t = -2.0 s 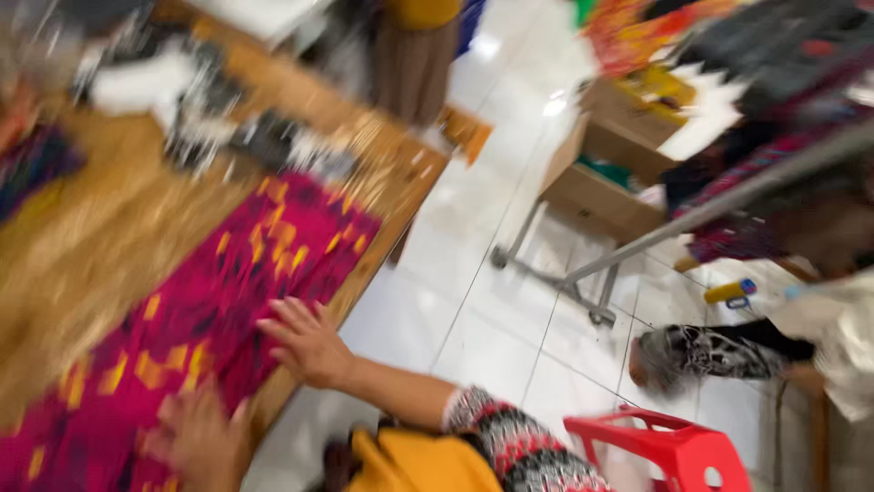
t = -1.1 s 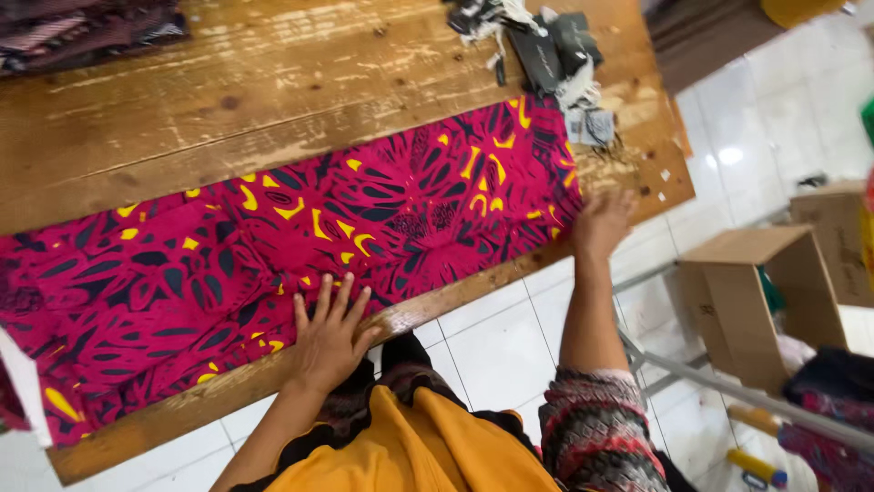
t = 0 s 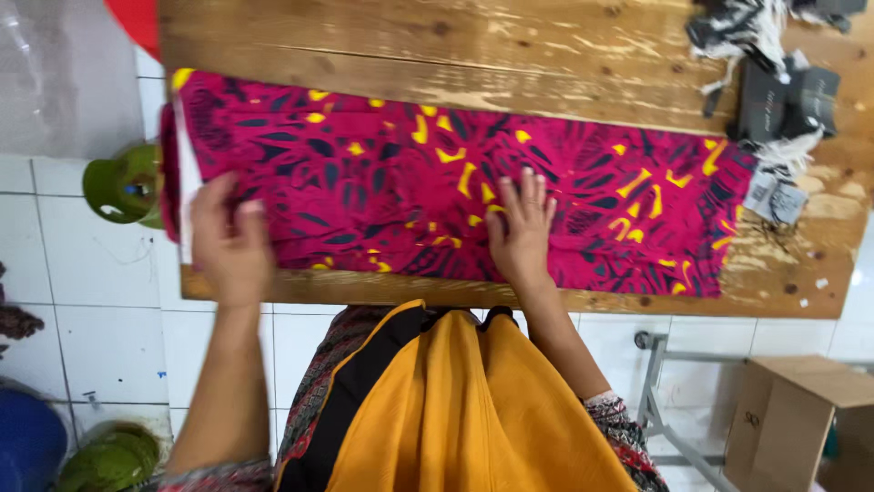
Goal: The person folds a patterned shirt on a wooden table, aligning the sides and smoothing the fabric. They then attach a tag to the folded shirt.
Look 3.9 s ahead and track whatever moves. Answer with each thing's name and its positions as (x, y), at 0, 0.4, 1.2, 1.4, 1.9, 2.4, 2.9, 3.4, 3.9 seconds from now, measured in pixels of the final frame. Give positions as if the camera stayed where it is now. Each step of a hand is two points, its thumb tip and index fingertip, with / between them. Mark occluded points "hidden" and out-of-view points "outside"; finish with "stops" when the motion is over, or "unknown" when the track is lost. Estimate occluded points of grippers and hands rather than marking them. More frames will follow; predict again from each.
white folding board: (186, 171) (186, 171) (186, 171) (186, 171) (186, 171) (186, 171) (158, 147) (248, 103) outside
left hand: (257, 208)/(228, 186) (205, 268)/(176, 266) (217, 232)/(213, 194) (317, 237)/(314, 197) (514, 259)/(525, 219) (489, 213)/(491, 187) (193, 167)/(179, 170) (36, 216)/(9, 209) unknown
right hand: (487, 214)/(503, 178) (336, 235)/(333, 194) (338, 228)/(334, 185) (344, 228)/(341, 183) (650, 228)/(721, 229) (659, 228)/(701, 208) (477, 190)/(486, 157) (472, 183)/(482, 150) (651, 60)/(655, 47)

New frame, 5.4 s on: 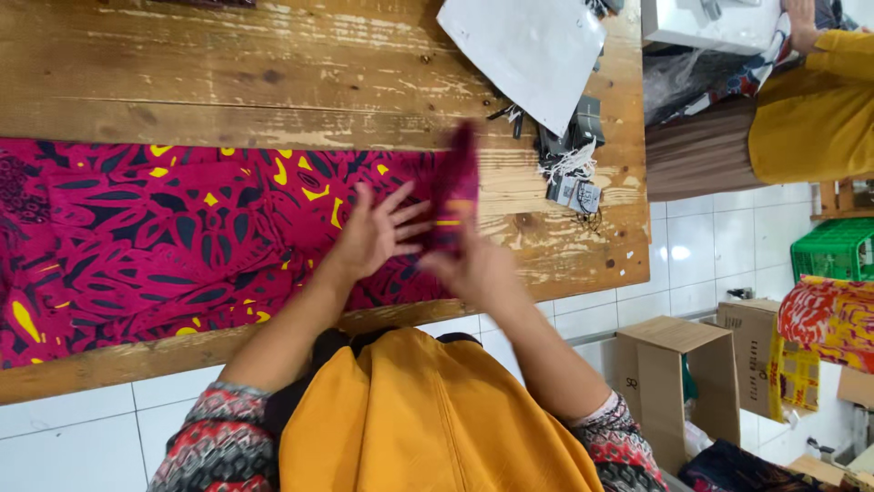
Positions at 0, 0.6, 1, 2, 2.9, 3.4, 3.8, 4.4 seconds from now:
magenta patterned shirt: (239, 239) (241, 238) (249, 237) (232, 236) (245, 246) (250, 227) (277, 227) (154, 260)
left hand: (359, 189)/(414, 193) (357, 222)/(370, 216) (362, 226)/(370, 215) (354, 220)/(368, 215) (358, 238)/(349, 215) (374, 264)/(365, 222) (376, 269)/(366, 224) (55, 343)/(65, 300)
right hand: (449, 257)/(480, 210) (459, 262)/(458, 219) (473, 291)/(472, 247) (396, 302)/(397, 299) (397, 209)/(405, 175) (467, 229)/(477, 213) (481, 228)/(487, 210) (52, 236)/(26, 219)

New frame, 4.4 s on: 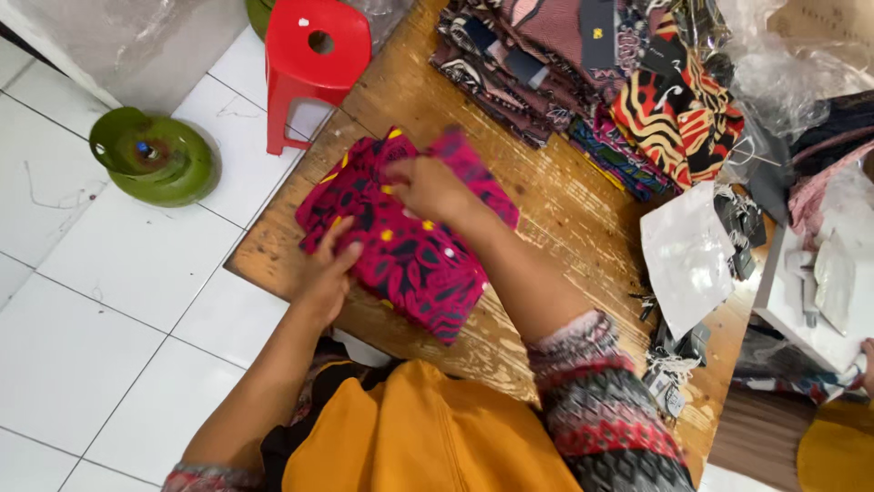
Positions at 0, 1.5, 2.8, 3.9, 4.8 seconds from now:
magenta patterned shirt: (410, 235) (410, 203) (407, 184) (423, 179) (438, 194)
left hand: (354, 245)/(361, 223) (328, 220)/(323, 222) (331, 210)/(325, 212) (351, 205)/(343, 207) (358, 214)/(350, 206)
right hand: (416, 191)/(405, 173) (435, 312)/(425, 274) (516, 275)/(522, 272) (547, 440)/(568, 437) (369, 260)/(389, 222)

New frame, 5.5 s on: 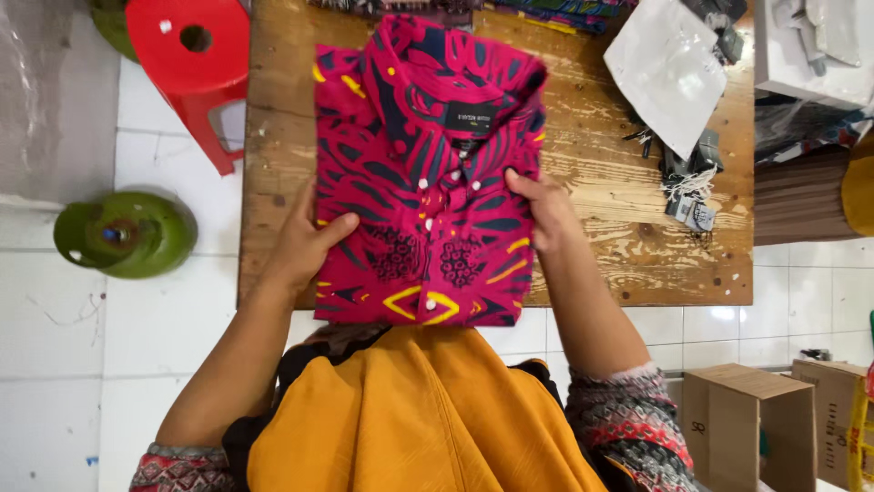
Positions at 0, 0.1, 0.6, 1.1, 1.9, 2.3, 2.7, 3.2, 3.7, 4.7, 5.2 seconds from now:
magenta patterned shirt: (427, 178) (423, 181) (398, 182) (397, 176) (380, 219) (381, 203) (391, 213) (394, 191) (417, 205) (404, 236) (383, 232)
left hand: (354, 214)/(332, 166) (360, 213)/(334, 184) (337, 258)/(331, 254) (351, 256)/(352, 249) (297, 152)/(288, 154) (300, 139)/(296, 145) (313, 144)/(294, 149) (342, 271)/(342, 279) (360, 288)/(354, 294) (317, 240)/(304, 250) (311, 166)/(285, 145)
right hand: (510, 169)/(500, 156) (500, 174)/(505, 159) (465, 242)/(476, 236) (454, 213)/(463, 197) (441, 149)/(445, 141) (383, 249)/(383, 214) (455, 153)/(464, 146) (468, 250)/(476, 254) (494, 279)/(493, 275) (500, 250)/(505, 241) (443, 178)/(454, 167)

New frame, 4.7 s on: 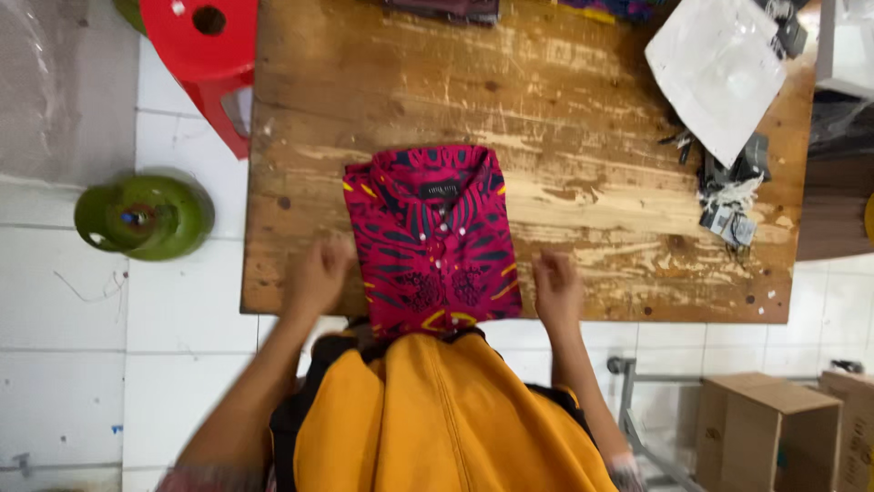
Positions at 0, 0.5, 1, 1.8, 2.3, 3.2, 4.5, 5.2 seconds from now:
magenta patterned shirt: (434, 243) (414, 240) (412, 244) (415, 247) (414, 246) (421, 228) (419, 246) (427, 242)
left hand: (350, 247)/(337, 256) (348, 176)/(323, 155) (416, 212)/(428, 199) (397, 173)/(397, 169) (320, 194)/(306, 186) (386, 327)/(377, 320) (428, 293)/(438, 258) (405, 300)/(380, 295)
right hand: (530, 258)/(535, 249) (474, 186)/(485, 175) (454, 145)/(458, 144) (444, 163)/(447, 157) (436, 264)/(445, 227) (512, 300)/(516, 300) (642, 160)/(673, 125) (745, 157)/(751, 150)

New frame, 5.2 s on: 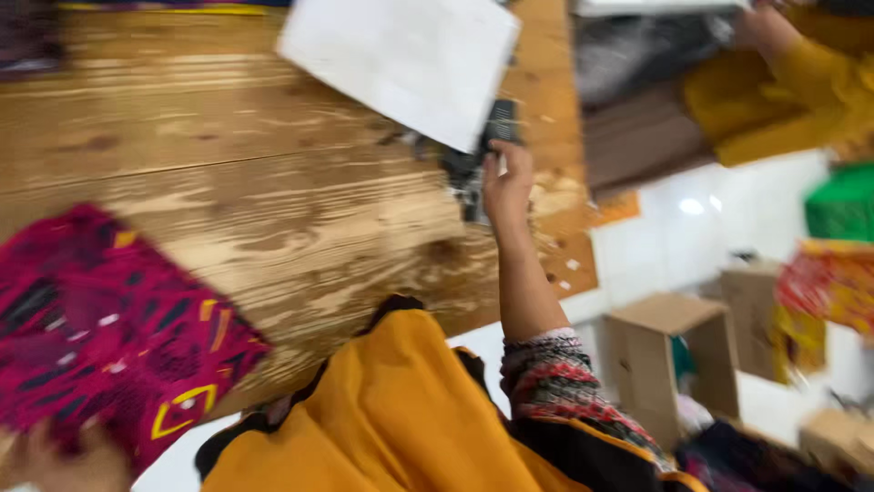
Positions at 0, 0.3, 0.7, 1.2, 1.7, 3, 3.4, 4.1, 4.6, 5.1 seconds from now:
magenta patterned shirt: (116, 342) (144, 334) stops
bundle of black tags with rubber band: (503, 126) (503, 126) (529, 135) (486, 246) (344, 389) (489, 266) (548, 228) (548, 228) (548, 228) hidden
bundle of black tags with white strings: (462, 161) (462, 161) (462, 161) (462, 161) (462, 161) (462, 161) (503, 171) (511, 185) (514, 199) (463, 279)
left hand: (101, 414)/(67, 417) (137, 390)/(118, 382) (348, 271)/(343, 255) (396, 218)/(436, 250) (317, 347)/(380, 311) (388, 272)/(398, 265) (436, 186)/(435, 185) (433, 123)/(433, 128) (495, 216)/(490, 196) (457, 242)/(473, 245)
right hand: (495, 161)/(498, 152) (580, 213)/(581, 204) (509, 162)/(551, 128) (497, 275)/(499, 220) (449, 298)/(441, 288) (505, 259)/(501, 222) (528, 158)/(518, 136) (526, 210)/(543, 159) (519, 222)/(552, 178) (485, 267)/(486, 252)

